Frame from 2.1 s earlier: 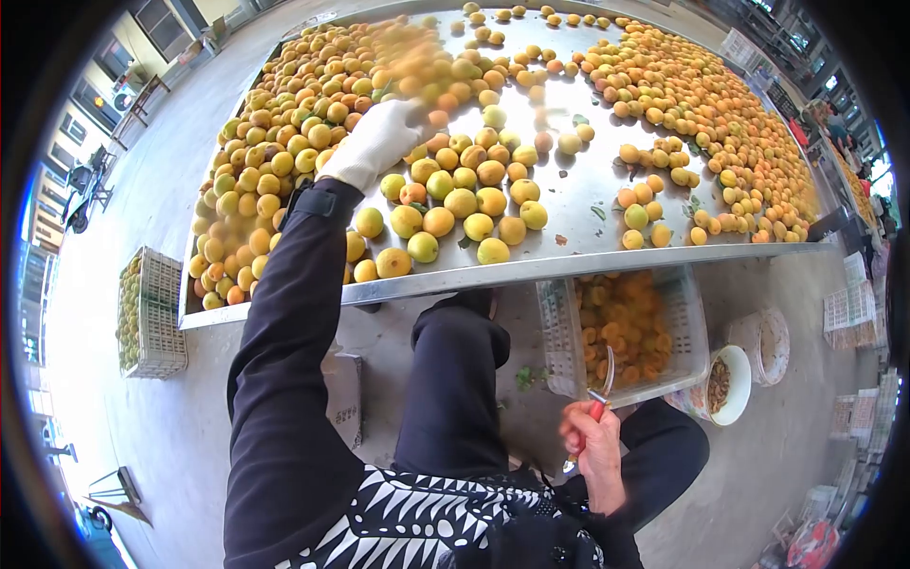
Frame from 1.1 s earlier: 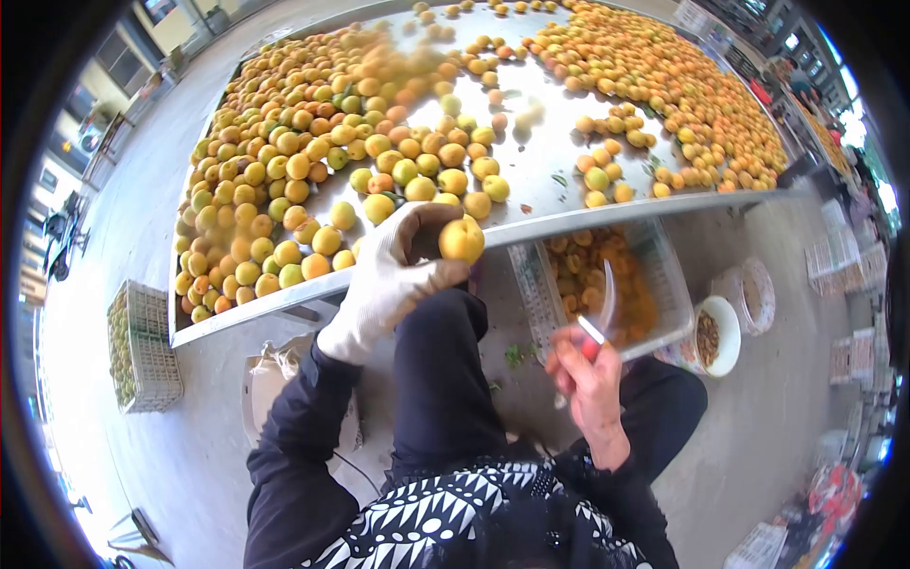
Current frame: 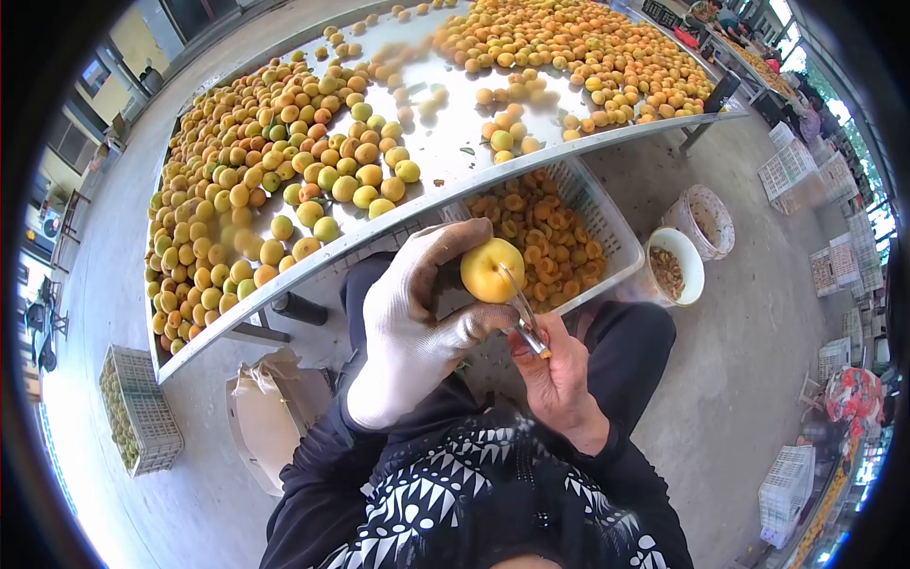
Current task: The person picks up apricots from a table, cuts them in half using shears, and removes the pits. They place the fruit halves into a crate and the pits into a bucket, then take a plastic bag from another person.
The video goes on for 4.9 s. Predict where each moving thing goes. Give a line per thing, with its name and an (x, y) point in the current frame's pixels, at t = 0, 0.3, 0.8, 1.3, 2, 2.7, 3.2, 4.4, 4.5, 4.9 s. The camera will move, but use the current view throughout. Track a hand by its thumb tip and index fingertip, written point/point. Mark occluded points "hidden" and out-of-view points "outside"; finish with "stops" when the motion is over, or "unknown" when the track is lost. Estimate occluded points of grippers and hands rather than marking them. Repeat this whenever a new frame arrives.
red-handled curved knife: (530, 334) (529, 332) (511, 329) (522, 301) (541, 290) (541, 287) (549, 295) (448, 329) (542, 276) (564, 278)
yellow apricot: (492, 270) (491, 265) (484, 272) (503, 252) (521, 239) (529, 238) (537, 250) (456, 268) (474, 270) hidden
left hand: (514, 324)/(474, 228) (515, 316)/(477, 226) (510, 311)/(465, 238) (487, 232)/(507, 245) (519, 227)/(522, 216) (511, 218)/(536, 225) (516, 226)/(540, 235) (428, 262)/(461, 273) (455, 245)/(485, 260) (567, 295)/(549, 287)
right hand: (506, 347)/(518, 332) (505, 345)/(518, 334) (493, 335)/(507, 330) (509, 314)/(530, 312) (529, 299)/(548, 303) (538, 298)/(563, 300) (542, 305)/(561, 309) (472, 340)/(487, 323) (520, 290)/(534, 296) (557, 266)/(525, 282)

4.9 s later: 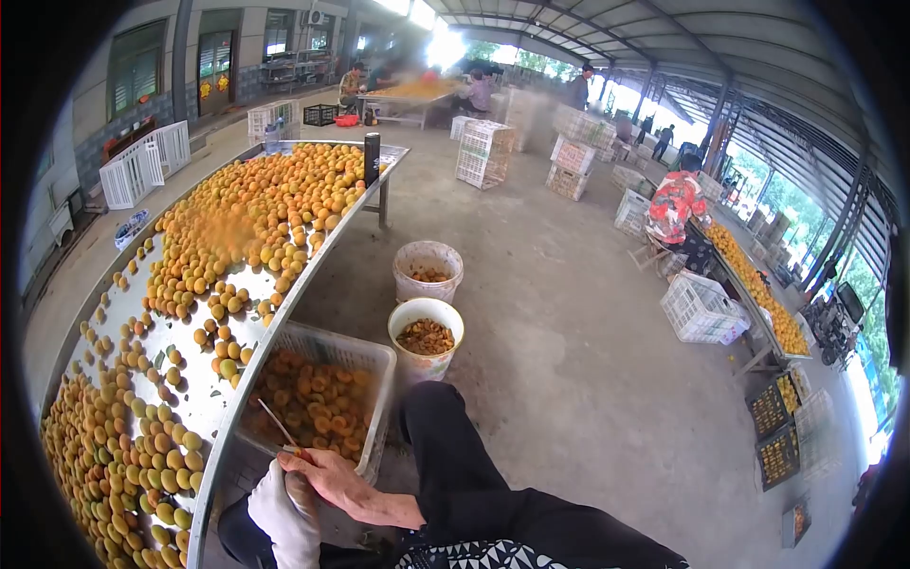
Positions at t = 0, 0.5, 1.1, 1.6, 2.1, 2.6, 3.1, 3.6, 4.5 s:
red-handled curved knife: (297, 451) (291, 444) (279, 436) (279, 433) (296, 422) (301, 395) (321, 417) (346, 414) (331, 432)
yellow apricot: hidden hidden hidden hidden (282, 458) (261, 483) (282, 482) (293, 479) (302, 469)
left hand: (294, 466)/(292, 465) (281, 457)/(291, 449) (275, 453)/(285, 439) (271, 441)/(282, 434) (258, 445)/(280, 433) (230, 477)/(253, 465) (262, 472)/(279, 466) (260, 462)/(280, 456) (260, 456)/(304, 450)
right hand: (280, 452)/(284, 472) (279, 450)/(294, 449) (277, 439)/(290, 446) (274, 436)/(301, 441) (285, 429)/(302, 434) (302, 409)/(301, 403) (295, 428)/(298, 435) (324, 429)/(321, 426) (303, 437)/(296, 444)

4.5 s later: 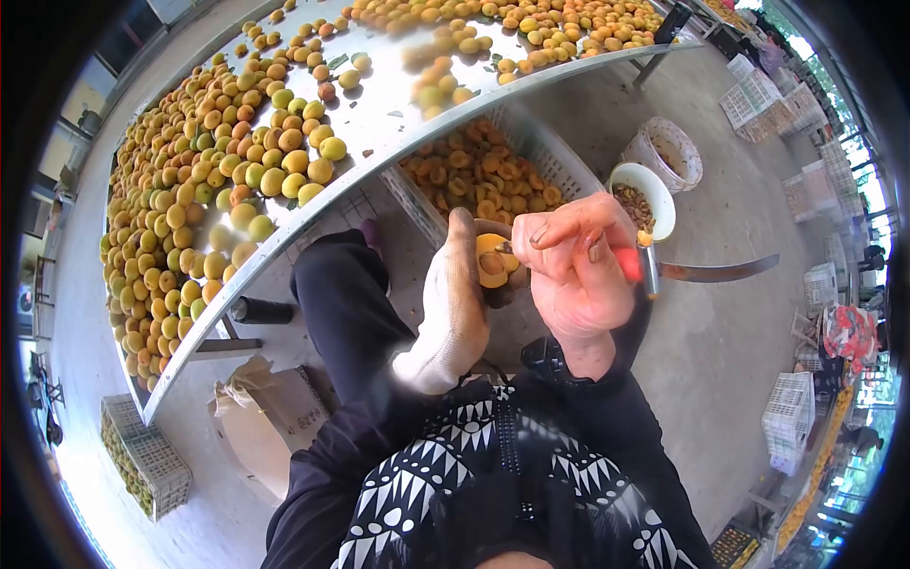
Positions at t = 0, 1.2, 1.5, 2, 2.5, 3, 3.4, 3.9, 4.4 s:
red-handled curved knife: (640, 266) (585, 202) (583, 198) (531, 246) (604, 262) (697, 192) (508, 218) (451, 258) (443, 268)
yellow apricot: (492, 260) (491, 270) (492, 272) (506, 239) (501, 260) hidden hidden hidden hidden
left hand: (446, 210)/(510, 238) (472, 220)/(498, 246) (476, 222)/(493, 260) (485, 217)/(505, 225) (488, 232)/(505, 247) (462, 181)/(469, 187) (336, 200)/(341, 200) (194, 190)/(187, 191) (238, 193)/(233, 179)
right hand: (595, 240)/(556, 235) (567, 179)/(554, 204) (571, 184)/(555, 203) (505, 243)/(495, 251) (583, 259)/(580, 264) (682, 183)/(679, 184) (475, 232)/(472, 234) (427, 280)/(427, 280) (422, 290)/(423, 291)

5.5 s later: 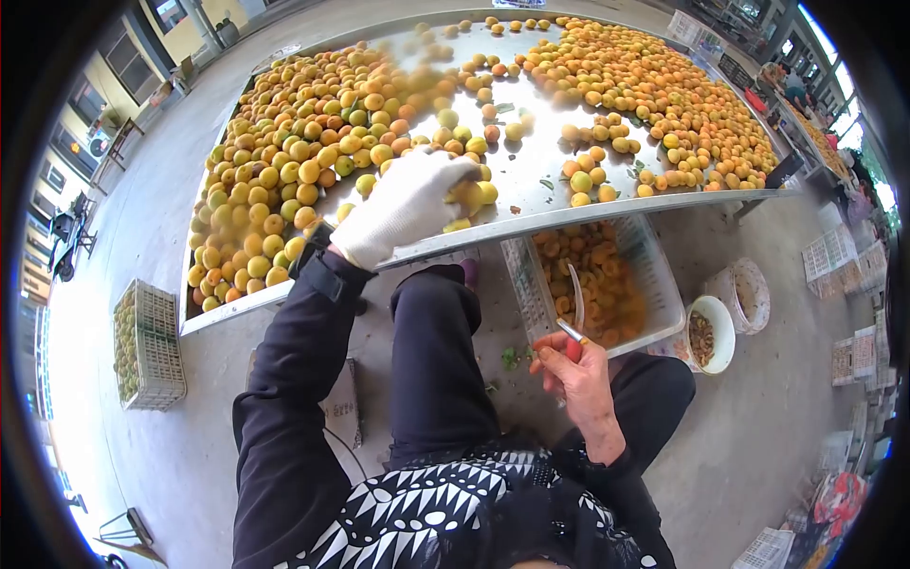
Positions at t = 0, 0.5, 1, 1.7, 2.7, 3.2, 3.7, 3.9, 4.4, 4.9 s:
red-handled curved knife: (573, 341) (574, 366) (581, 360) (615, 323) (582, 379) (577, 372) (552, 363) (552, 358) (571, 353) (579, 354)
yellow apricot: hidden hidden hidden (572, 324) (569, 314) (560, 310) (543, 310) (544, 304) (563, 303) (577, 302)
left hand: (459, 207)/(472, 175) (345, 201)/(347, 183) (419, 199)/(432, 181) (565, 369)/(557, 291) (579, 359)/(559, 271) (574, 358)/(547, 274) (558, 339)/(536, 278) (538, 294)/(545, 287) (566, 289)/(568, 285) (594, 303)/(582, 276)
right hand: (544, 349)/(539, 349) (550, 374)/(547, 374) (556, 366)/(552, 368) (588, 338)/(582, 311) (563, 387)/(579, 368) (560, 379)/(575, 374) (538, 374)/(552, 373) (537, 364)/(557, 365) (558, 360)/(579, 364) (569, 360)/(588, 365)

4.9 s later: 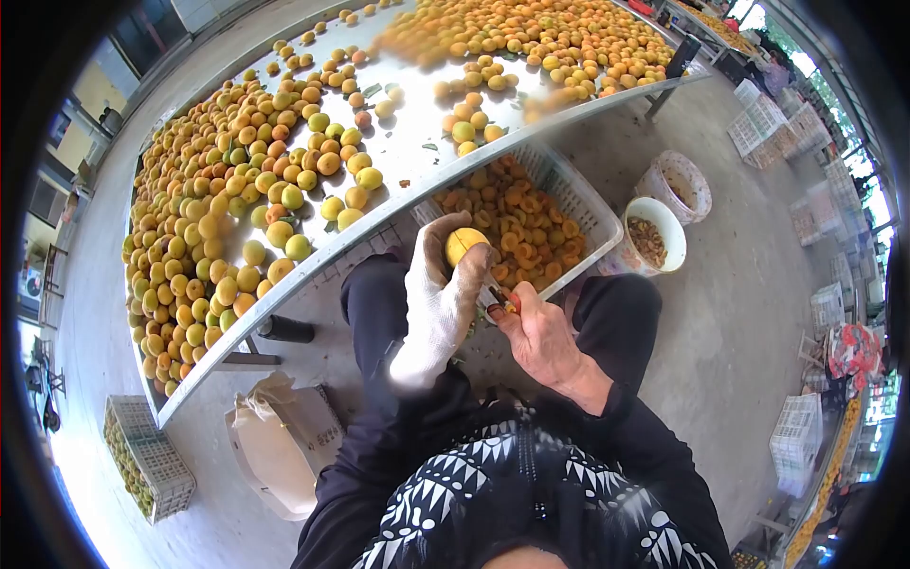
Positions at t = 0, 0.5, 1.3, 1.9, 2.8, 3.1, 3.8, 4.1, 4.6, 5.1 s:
red-handled curved knife: (502, 300) (518, 305) (591, 265) (550, 250) (556, 243) (603, 233) (596, 263) (599, 266) (590, 270) (551, 283)
yellow apricot: (468, 249) (492, 248) (530, 266) (530, 260) (530, 252) (572, 254) (567, 285) (561, 287) (553, 293) (532, 326)
pitless apricot half: hidden hidden hidden hidden hidden (521, 253) (499, 261) (496, 276) (494, 277) (525, 285)
left hand: (483, 243)/(468, 221) (462, 222)/(494, 236) (529, 238)/(530, 249) (513, 236)/(532, 251) (506, 230)/(531, 247) (495, 223)/(530, 229) (468, 233)/(519, 239) (482, 245)/(511, 255) (477, 252)/(512, 257) (517, 273)/(532, 269)
right hand: (492, 309)/(516, 308) (509, 309)/(534, 302) (583, 273)/(565, 293) (539, 246)/(550, 267) (548, 255)/(562, 264) (598, 239)/(570, 240) (591, 280)/(577, 266) (575, 287)/(571, 268) (568, 286)/(561, 278) (526, 292)/(529, 298)

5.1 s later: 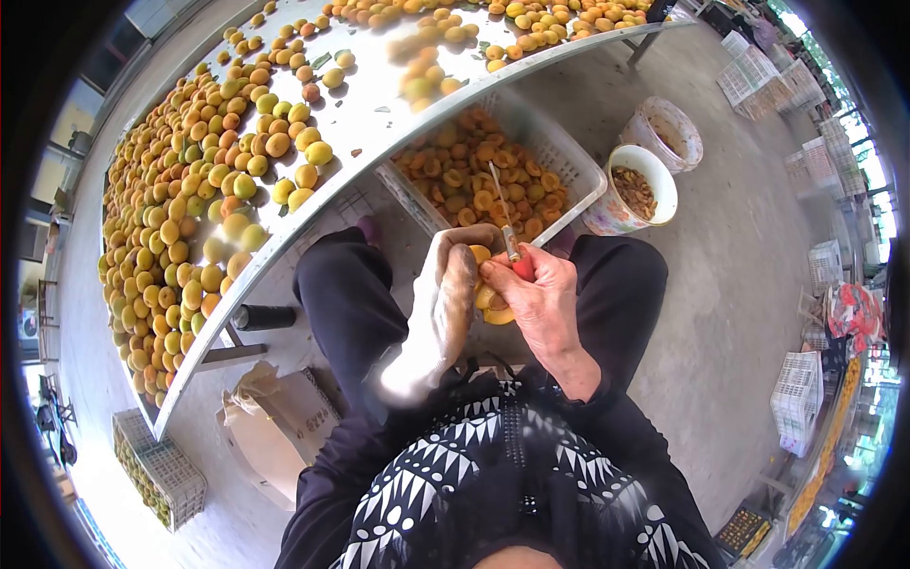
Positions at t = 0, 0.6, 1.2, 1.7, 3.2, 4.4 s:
red-handled curved knife: (515, 252) (506, 316) (583, 251) (576, 256) (622, 251) (566, 199)
yellow apricot: (495, 303) (522, 355) (546, 269) (481, 251) (486, 252) (462, 259)
pitless apricot half: (478, 259) (442, 272) hidden hidden hidden hidden
left hand: (462, 248)/(489, 238) (421, 244)/(450, 250) (493, 233)/(493, 223) (483, 251)/(479, 211) (492, 236)/(494, 224) (468, 250)/(468, 234)
right hand: (484, 265)/(491, 270) (506, 328)/(514, 320) (564, 262)/(560, 257) (556, 265)/(549, 264) (559, 226)/(541, 231) (534, 175)/(530, 214)

